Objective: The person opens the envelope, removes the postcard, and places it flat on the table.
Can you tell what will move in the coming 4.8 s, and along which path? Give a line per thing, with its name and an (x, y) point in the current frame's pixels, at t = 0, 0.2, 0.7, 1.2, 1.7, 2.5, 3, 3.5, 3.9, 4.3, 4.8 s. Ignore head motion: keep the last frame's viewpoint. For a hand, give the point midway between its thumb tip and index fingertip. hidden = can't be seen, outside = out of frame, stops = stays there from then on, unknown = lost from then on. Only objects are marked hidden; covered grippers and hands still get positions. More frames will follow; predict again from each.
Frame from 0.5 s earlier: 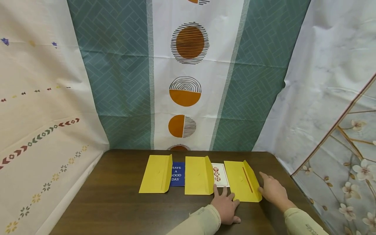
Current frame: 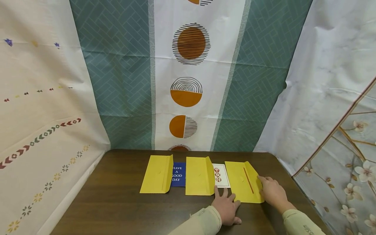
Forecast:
right hand: (258, 184) (258, 184) (257, 188) (256, 191) (256, 190) (255, 180) (254, 177) (253, 178) (253, 177) (248, 177) (248, 179)

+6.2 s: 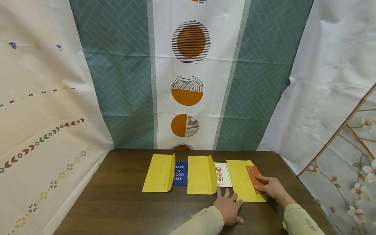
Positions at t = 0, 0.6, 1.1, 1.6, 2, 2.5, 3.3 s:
orange postcard: (256, 179) (257, 180) (259, 180) (262, 180) (267, 180) (272, 181) hidden
right hand: (254, 182) (257, 183) (261, 183) (266, 183) (271, 184) (277, 185) unknown

